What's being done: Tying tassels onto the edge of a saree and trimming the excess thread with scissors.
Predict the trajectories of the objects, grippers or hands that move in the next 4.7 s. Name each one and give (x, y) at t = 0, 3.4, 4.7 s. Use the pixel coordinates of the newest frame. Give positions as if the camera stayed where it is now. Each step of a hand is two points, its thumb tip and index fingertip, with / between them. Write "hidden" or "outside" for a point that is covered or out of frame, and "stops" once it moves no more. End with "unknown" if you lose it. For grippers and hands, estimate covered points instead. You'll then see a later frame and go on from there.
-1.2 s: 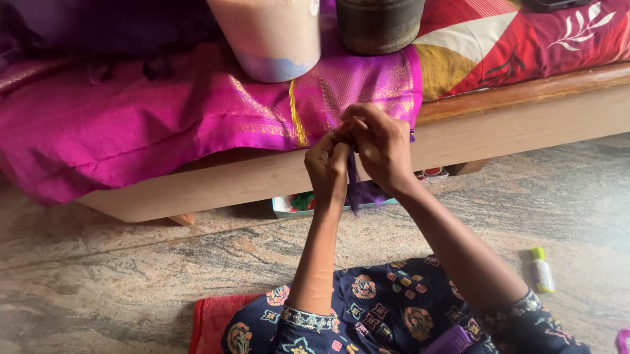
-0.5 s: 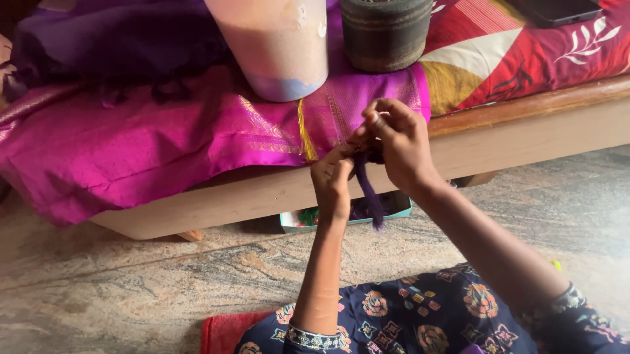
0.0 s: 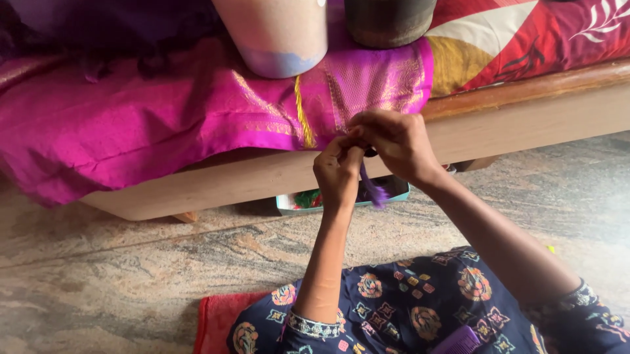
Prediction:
dark purple thread bundle: (366, 177) (376, 64) (378, 62)
left hand: (358, 144)/(364, 137) (361, 158)/(367, 148) (359, 155)/(368, 148)
right hand: (361, 129)/(354, 124) outside outside

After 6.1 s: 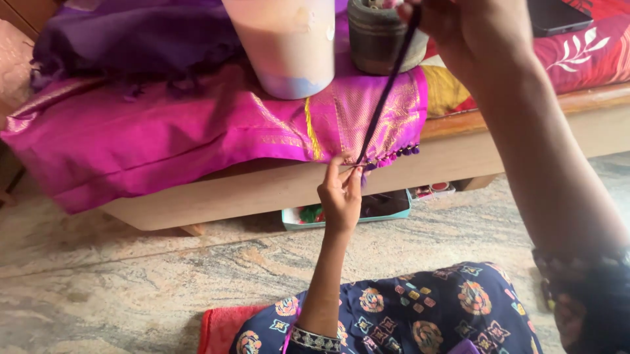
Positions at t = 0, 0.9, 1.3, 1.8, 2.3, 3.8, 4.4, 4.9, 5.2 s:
dark purple thread bundle: (386, 93) (347, 207) (337, 179) (345, 175) (349, 173) (339, 185) (345, 197) (343, 203) (344, 197)
purple plastic comb: (465, 348) (465, 348) (465, 348) (465, 348) (465, 348) outside (412, 172) (406, 165) (406, 187)
left hand: (357, 169)/(353, 153) (342, 176)/(330, 183) (339, 183)/(331, 176) (339, 168)/(343, 168) (346, 170)/(339, 175) (334, 164)/(337, 163) stops

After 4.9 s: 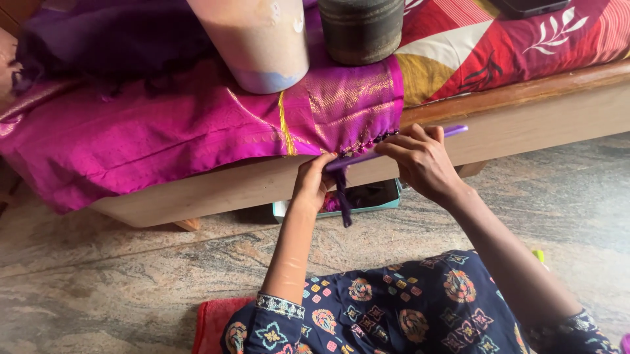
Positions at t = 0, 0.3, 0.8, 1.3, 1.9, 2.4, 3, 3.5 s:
purple plastic comb: (396, 148) (400, 171) (418, 181) (416, 181) (414, 220) (361, 317) stops
left hand: (332, 154)/(336, 157) (332, 155)/(335, 157) (340, 158)/(343, 164) (338, 163)/(343, 164) (338, 162)/(347, 167) (338, 165)/(345, 164) (325, 158)/(331, 160) (334, 157)/(339, 160)
right hand: (397, 158)/(378, 149) (398, 177)/(390, 168) (389, 168)/(373, 164) (390, 168)/(375, 168) (406, 212)/(400, 207) (360, 194)/(355, 185) (334, 165)/(328, 167) (336, 170)/(328, 166)

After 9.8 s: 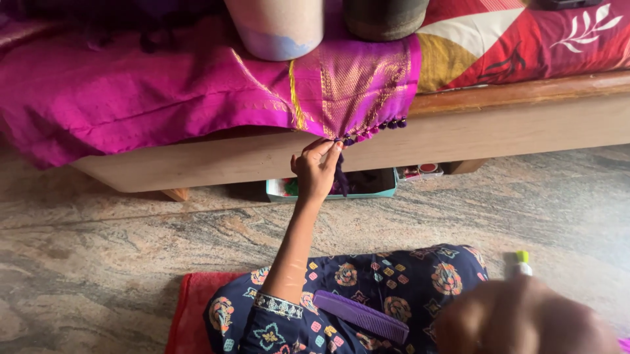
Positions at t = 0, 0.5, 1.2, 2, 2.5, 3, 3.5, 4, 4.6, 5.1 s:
dark purple thread bundle: (341, 171) (336, 173) (335, 173) (337, 174) (342, 175) (346, 184) (348, 168) (346, 163) (342, 158) (339, 155)
left hand: (341, 143)/(343, 146) (339, 143)/(341, 146) (336, 145)/(336, 146) (340, 143)/(342, 145) (345, 144)/(343, 146) (346, 152)/(353, 153) (351, 153)/(355, 158) (344, 154)/(341, 154) (339, 158)/(342, 158) (337, 156)/(340, 155)
right hand: outside (504, 310)/(487, 304) outside (497, 325)/(482, 320) (389, 249)/(395, 248) (356, 148)/(354, 145) (362, 132)/(358, 135) (323, 136)/(330, 136) (352, 155)/(346, 148) (350, 161)/(348, 154)

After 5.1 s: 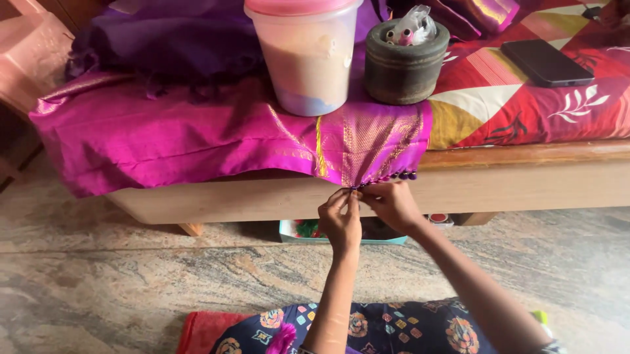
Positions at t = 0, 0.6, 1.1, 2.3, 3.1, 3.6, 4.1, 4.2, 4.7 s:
dark purple thread bundle: (353, 192) (354, 192) (357, 192) hidden (357, 183) (364, 184) (363, 210) (361, 206) (369, 207)
left hand: (352, 193)/(355, 192) (358, 192)/(358, 192) (358, 189)/(363, 188) (360, 188)/(357, 185) (360, 186)/(360, 186) (362, 186)/(360, 187) (362, 185)/(361, 183) (362, 184)/(358, 179) (366, 181)/(366, 173)
right hand: (364, 197)/(361, 191) (335, 174)/(342, 177) (372, 186)/(367, 180) (352, 175)/(345, 173) (374, 190)/(371, 185) (377, 183)/(372, 178) (369, 180)/(366, 180) (368, 179)/(364, 179) (372, 173)/(368, 176)

